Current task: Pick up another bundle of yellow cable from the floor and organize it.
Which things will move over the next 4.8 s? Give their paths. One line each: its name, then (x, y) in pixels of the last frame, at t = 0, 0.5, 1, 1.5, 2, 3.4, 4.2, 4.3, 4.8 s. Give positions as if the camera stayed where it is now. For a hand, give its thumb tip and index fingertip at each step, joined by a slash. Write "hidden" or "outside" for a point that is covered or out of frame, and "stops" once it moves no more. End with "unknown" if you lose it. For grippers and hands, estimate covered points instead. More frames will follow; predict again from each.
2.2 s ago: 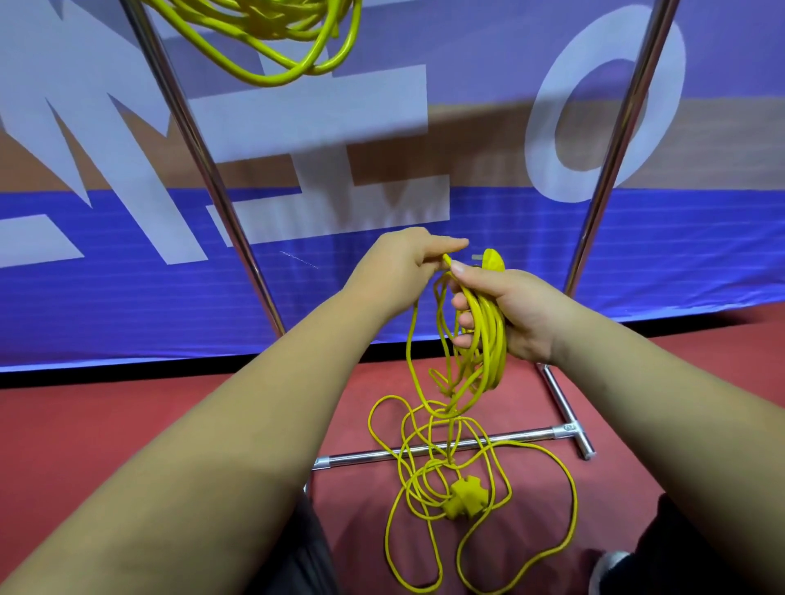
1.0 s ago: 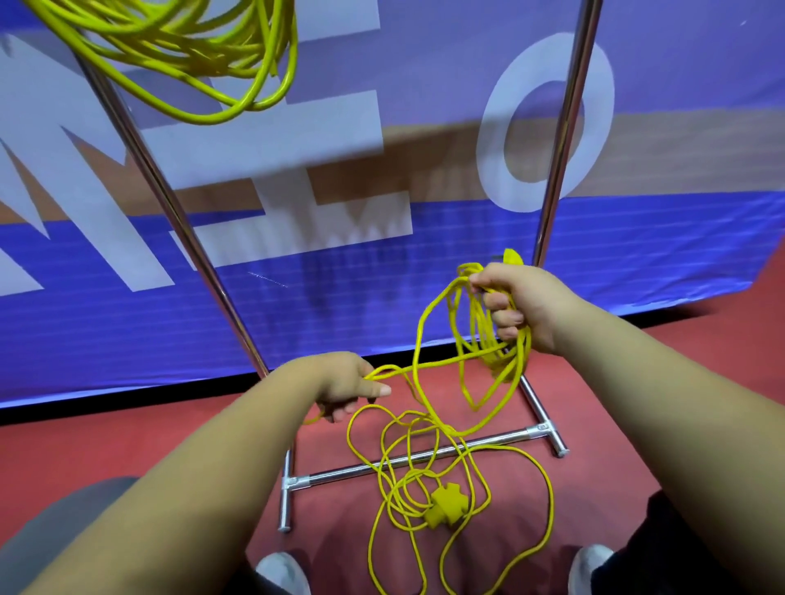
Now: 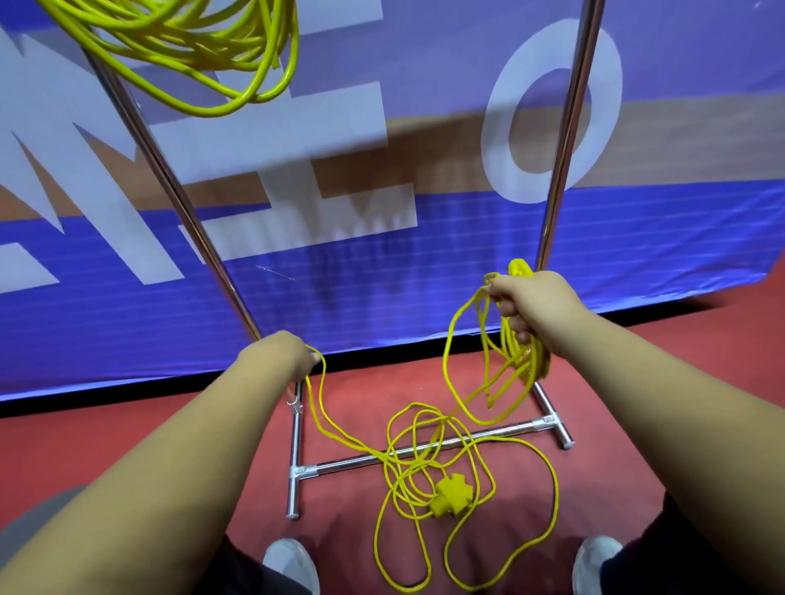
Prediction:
yellow extension cable: (513, 353) (463, 350) (457, 345) (450, 354) (451, 352) (443, 336) (466, 335) (467, 338) (444, 354)
left hand: (318, 356)/(290, 366) (413, 403)/(404, 385) (381, 307)/(385, 303) (404, 303)/(412, 254) (396, 294)/(410, 264) (394, 496)/(410, 489) (336, 304)/(338, 317) (330, 299)/(334, 308) (316, 305)/(340, 304)
right hand: (489, 291)/(495, 298) (451, 269)/(456, 279) (429, 258)/(434, 289) (415, 320)/(401, 315) (414, 317)/(420, 327) (448, 237)/(448, 258) (436, 268)/(450, 282) (432, 277)/(450, 289) (408, 328)/(431, 330)

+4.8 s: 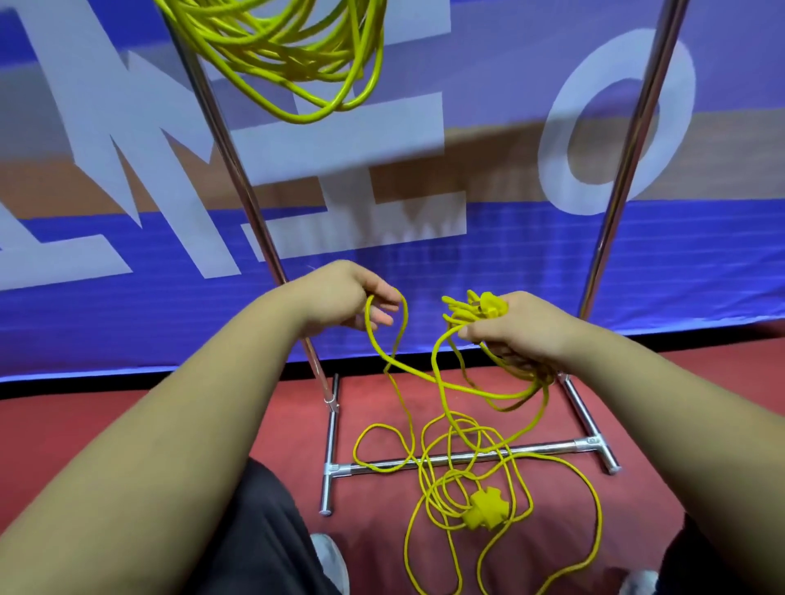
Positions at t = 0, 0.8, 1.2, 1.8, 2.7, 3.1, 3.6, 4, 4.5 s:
left hand: (371, 305)/(394, 306) (415, 308)/(420, 323) (448, 317)/(448, 315) (421, 309)/(424, 319) (393, 292)/(406, 301) (424, 299)/(434, 308) (425, 299)/(432, 304) (481, 359)/(476, 359) (485, 330)/(475, 349)
right hand: (461, 333)/(486, 337) (458, 340)/(462, 338) (460, 311)/(450, 322) (459, 314)/(449, 311) (473, 299)/(462, 300) (457, 311)/(449, 313) (459, 304)/(458, 313) (477, 282)/(474, 297) (472, 285)/(471, 298)

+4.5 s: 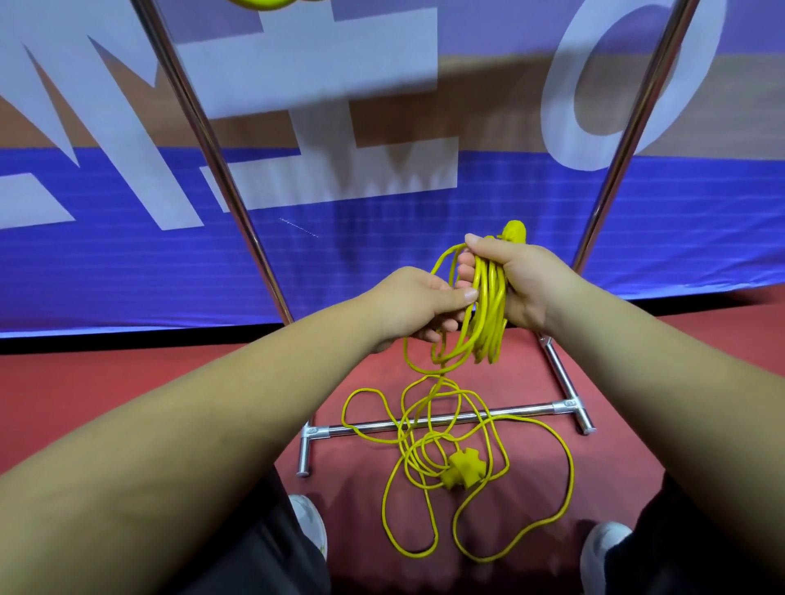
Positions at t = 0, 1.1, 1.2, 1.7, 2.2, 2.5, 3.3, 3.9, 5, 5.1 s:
yellow extension cable: (482, 324) (467, 326) (467, 327) (472, 321) (499, 305) (470, 290) (491, 292) (472, 305) (464, 323) (462, 321)
left hand: (477, 292)/(464, 312) (449, 279)/(446, 267) (443, 268)/(441, 267) (435, 251)/(434, 247) (421, 328)/(420, 332) (440, 407)/(458, 392) (388, 271)/(385, 278) (417, 227)/(422, 230) (423, 247)/(418, 237) (422, 247)/(413, 233)
right hand: (464, 242)/(462, 257) (466, 213)/(466, 235) (470, 208)/(465, 229) (473, 234)/(454, 240) (498, 226)/(498, 225) (501, 193)/(494, 198) (485, 205)/(487, 205) (454, 237)/(477, 250) (430, 247)/(423, 251) (430, 249)/(422, 249)

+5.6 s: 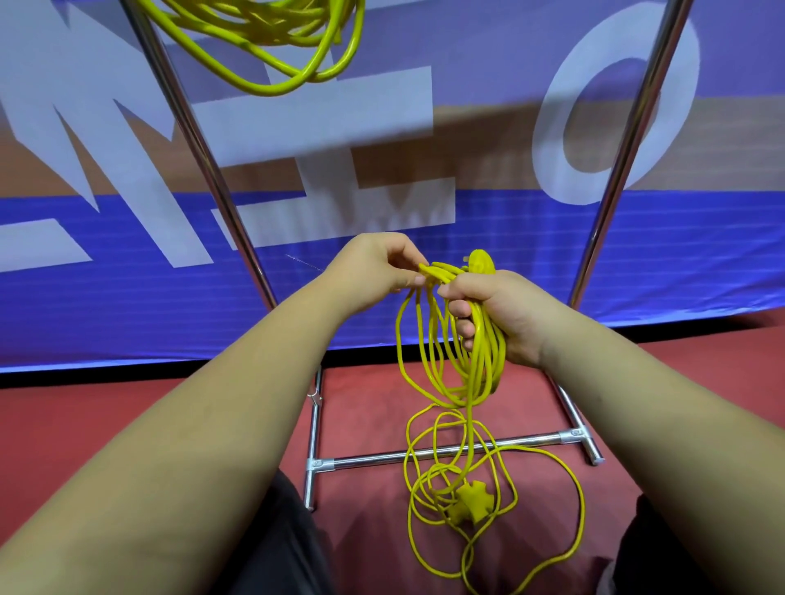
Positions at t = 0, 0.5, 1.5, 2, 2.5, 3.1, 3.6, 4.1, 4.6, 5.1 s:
yellow extension cable: (469, 353) (479, 342) (480, 324) (484, 329) (460, 327) (486, 341) (474, 355) (452, 367) (488, 337) (494, 346)
left hand: (419, 282)/(422, 270) (404, 308)/(390, 303) (400, 425)/(403, 424) (404, 334)/(399, 341) (402, 265)/(405, 262) (393, 271)/(395, 259) (429, 281)/(430, 277) (399, 287)/(395, 275) (452, 378)/(463, 365) (465, 341)/(452, 333)
right hand: (436, 292)/(455, 301) (459, 269)/(469, 282) (508, 216)/(512, 234) (485, 246)/(503, 263) (449, 276)/(472, 297) (483, 287)/(496, 297) (450, 315)/(443, 317) (428, 324)/(422, 330) (481, 265)/(475, 281) (485, 279)/(472, 281)

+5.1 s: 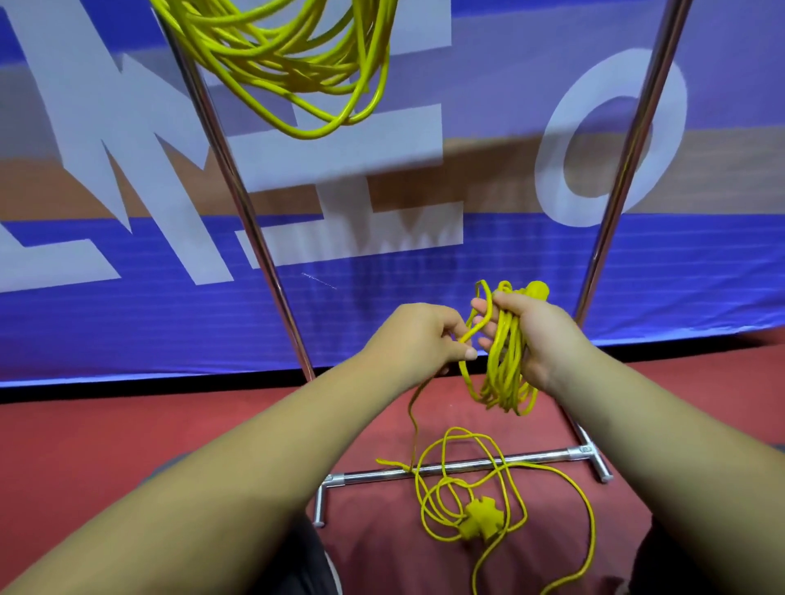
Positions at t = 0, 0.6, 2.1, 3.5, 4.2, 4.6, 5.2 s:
yellow extension cable: (503, 358) (505, 346) (492, 360) (508, 343) (553, 358) (544, 360) (545, 357)
left hand: (475, 353)/(463, 346) (418, 465)/(444, 456) (421, 306)/(419, 307) (469, 426)/(484, 417) (433, 297)/(426, 325) (387, 277)/(384, 275) (335, 302)/(364, 302)
right hand: (493, 296)/(481, 297) (502, 276)/(496, 286) (477, 298)/(477, 314) (517, 268)/(510, 278) (558, 289)/(559, 291) (538, 300)/(543, 300) (539, 297)/(544, 297)

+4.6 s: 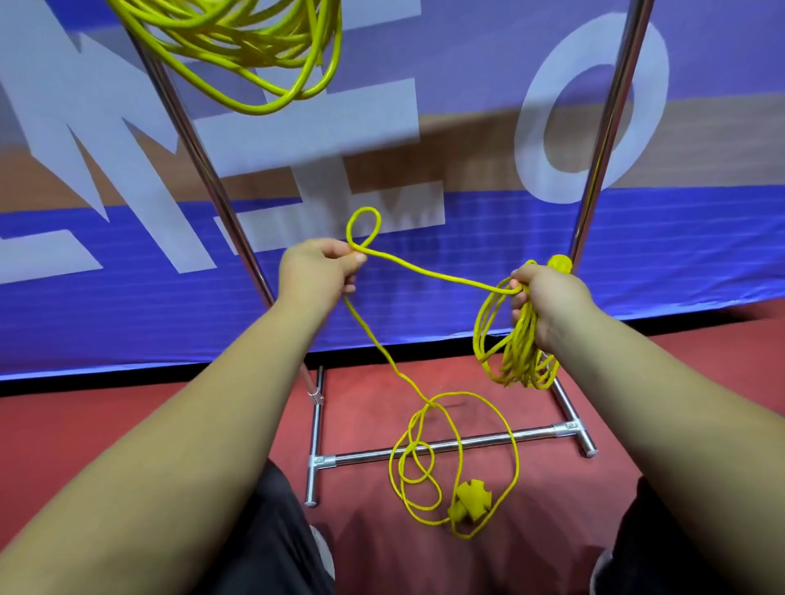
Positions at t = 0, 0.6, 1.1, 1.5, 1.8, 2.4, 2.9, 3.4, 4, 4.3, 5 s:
yellow extension cable: (518, 337) (519, 335) (479, 323) (487, 318) (483, 319) (478, 328) (472, 333) (493, 314) (477, 321) (463, 326) (455, 336)
left hand: (361, 259)/(357, 257) (310, 285)/(340, 284) (439, 412)/(461, 386) (452, 352)/(459, 365) (456, 339)/(453, 357) (471, 340)/(458, 351) (412, 418)/(419, 421) (360, 395)/(365, 396) (399, 263)/(392, 283) (391, 248)/(391, 268) (391, 297)/(399, 303)
right hand: (514, 278)/(518, 277) (515, 274)/(518, 275) (481, 257)/(479, 262) (490, 249)/(483, 256) (466, 260)/(459, 270) (457, 277)/(454, 283) (471, 259)/(480, 266) (508, 238)/(523, 247) (452, 281)/(469, 287) (448, 294)/(460, 306) (440, 295)/(436, 297)

